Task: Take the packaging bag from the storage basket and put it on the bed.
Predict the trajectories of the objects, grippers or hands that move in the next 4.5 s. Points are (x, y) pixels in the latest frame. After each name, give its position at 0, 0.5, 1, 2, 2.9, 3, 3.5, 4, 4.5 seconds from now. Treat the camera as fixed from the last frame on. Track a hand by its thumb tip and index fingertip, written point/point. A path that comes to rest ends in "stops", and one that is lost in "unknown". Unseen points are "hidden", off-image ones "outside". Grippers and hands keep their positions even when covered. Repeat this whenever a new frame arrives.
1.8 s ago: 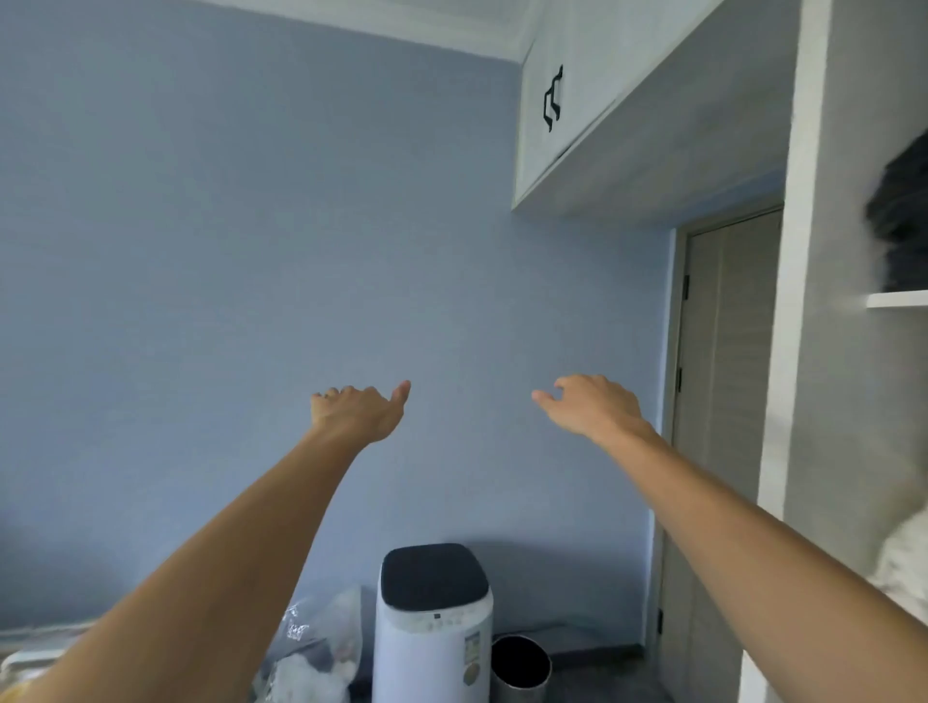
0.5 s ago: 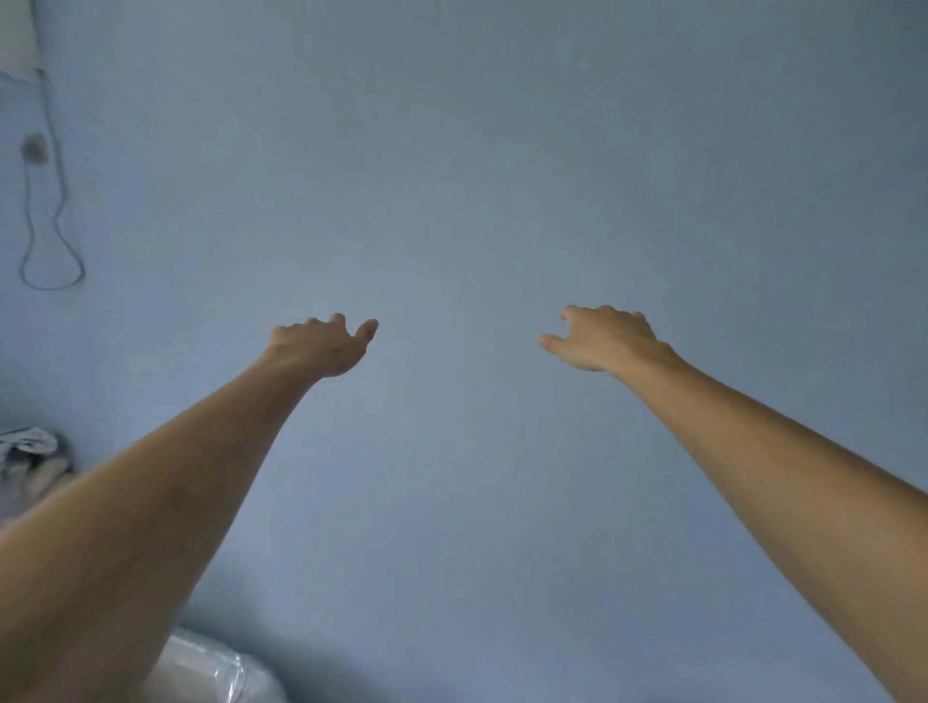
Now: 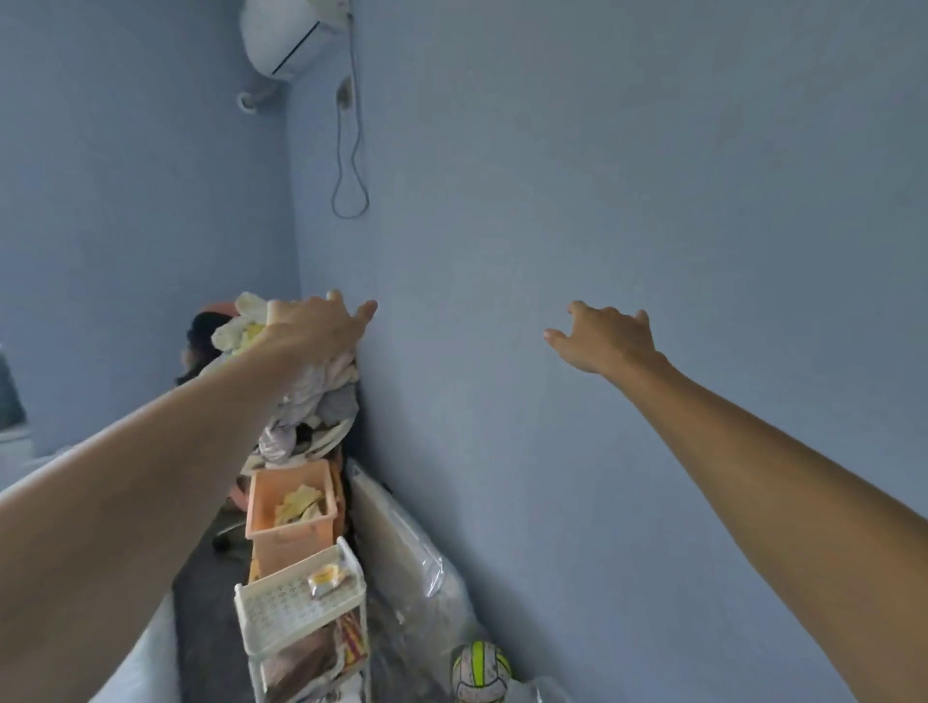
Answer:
small yellow and silver packaging bag: (328, 580) (328, 580) (328, 580) (323, 572) (228, 416) (200, 379) (11, 395) outside outside
left hand: (371, 302)/(330, 300) (270, 326)/(238, 324) (273, 397)/(258, 404) (311, 578)/(323, 562) (219, 427)/(225, 417) (193, 377)/(196, 374) outside outside outside
right hand: (548, 328)/(574, 316) (381, 335)/(406, 321) (346, 399)/(357, 389) (309, 584)/(336, 572) (236, 423)/(232, 409) (210, 387)/(200, 373) (30, 403)/outside outside outside

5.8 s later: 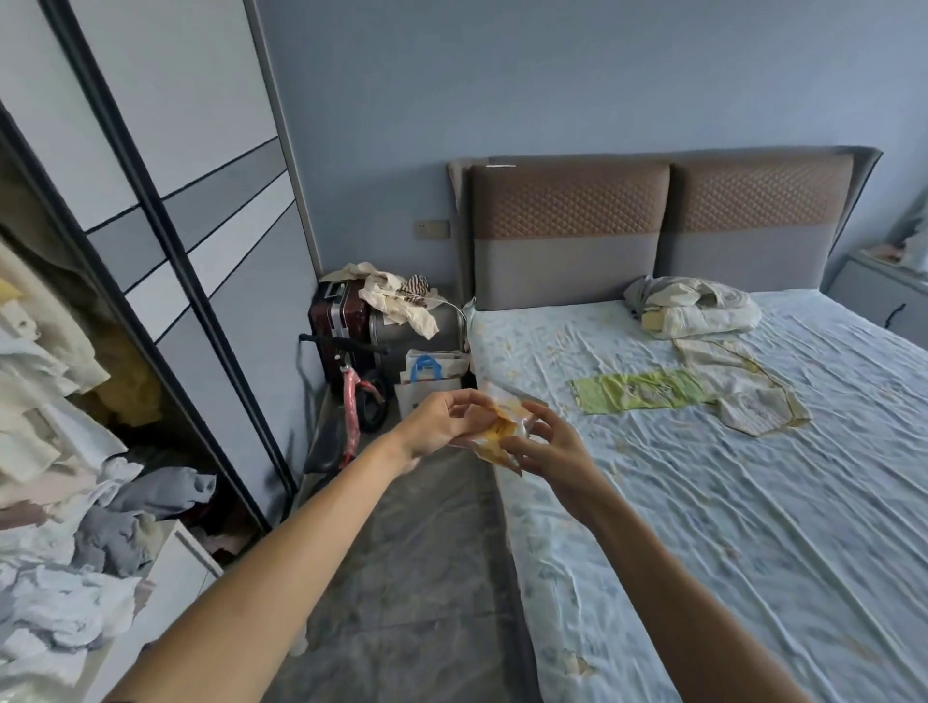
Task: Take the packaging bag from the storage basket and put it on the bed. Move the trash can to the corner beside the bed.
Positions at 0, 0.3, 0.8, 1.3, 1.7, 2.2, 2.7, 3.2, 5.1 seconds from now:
small yellow and silver packaging bag: (497, 428) (511, 357) (527, 281) (590, 295) (671, 294) (679, 379) (676, 420) (671, 411) hidden
left hand: (494, 417)/(498, 410) (503, 351)/(508, 348) (508, 285)/(512, 284) (573, 296)/(582, 298) (649, 298)/(657, 296) (662, 383)/(668, 381) (663, 426)/(666, 426) (658, 416)/(676, 403) outside/(772, 1)
right hand: (499, 442)/(515, 406) (506, 373)/(523, 349) (520, 296)/(544, 287) (586, 308)/(609, 300) (660, 313)/(687, 307) (670, 396)/(694, 396) (670, 435)/(691, 433) (674, 432)/(698, 433) outside

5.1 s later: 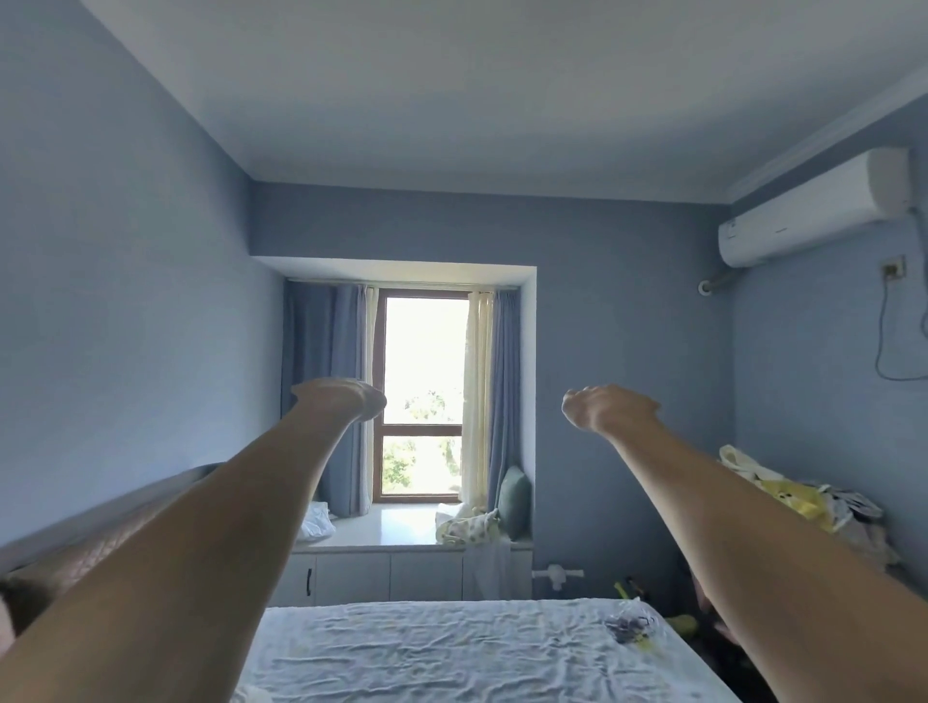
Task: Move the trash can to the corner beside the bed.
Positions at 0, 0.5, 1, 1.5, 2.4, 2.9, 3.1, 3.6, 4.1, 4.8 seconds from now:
left hand: (369, 393)/(351, 391) (416, 405)/(384, 402) (690, 489)/(650, 481) outside unknown
right hand: (581, 390)/(602, 389) (555, 418)/(577, 406) (922, 521)/outside unknown

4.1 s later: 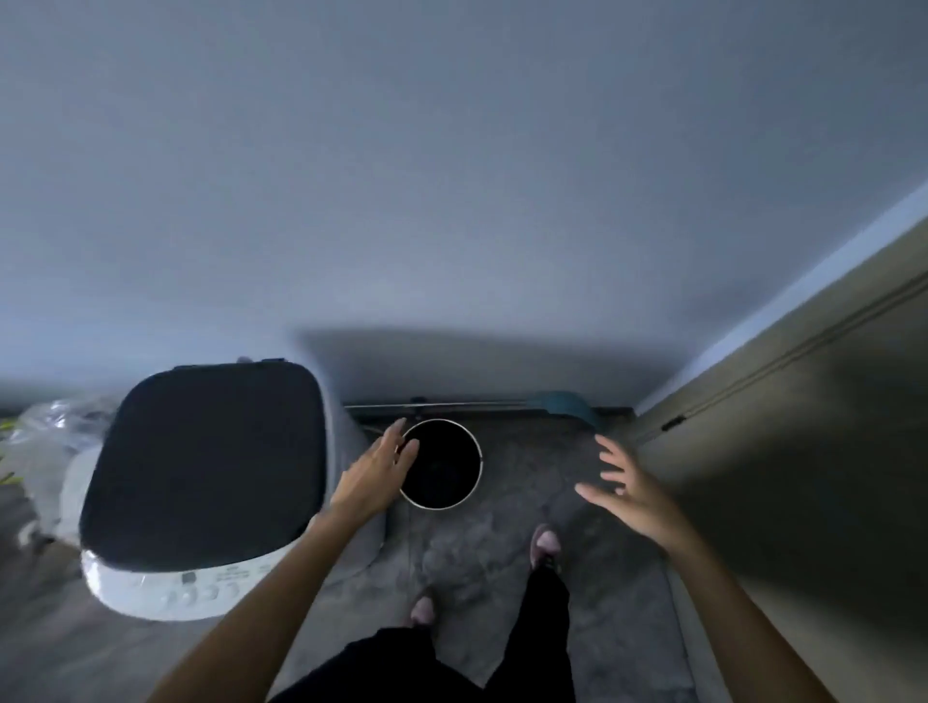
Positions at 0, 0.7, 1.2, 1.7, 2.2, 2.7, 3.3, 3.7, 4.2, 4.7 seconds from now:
white trash can with bear print and black interior: (439, 467) (439, 467) (433, 461) (481, 435) (393, 356) outside hidden hidden hidden hidden
left hand: (413, 442)/(401, 418) (420, 500)/(379, 468) (420, 492)/(382, 457) (459, 476)/(395, 417) (440, 466)/(116, 403) unknown
right hand: (578, 496)/(592, 444) (474, 469)/(479, 421) (461, 470)/(459, 422) (532, 452)/(514, 365) (562, 307)/(435, 151) unknown

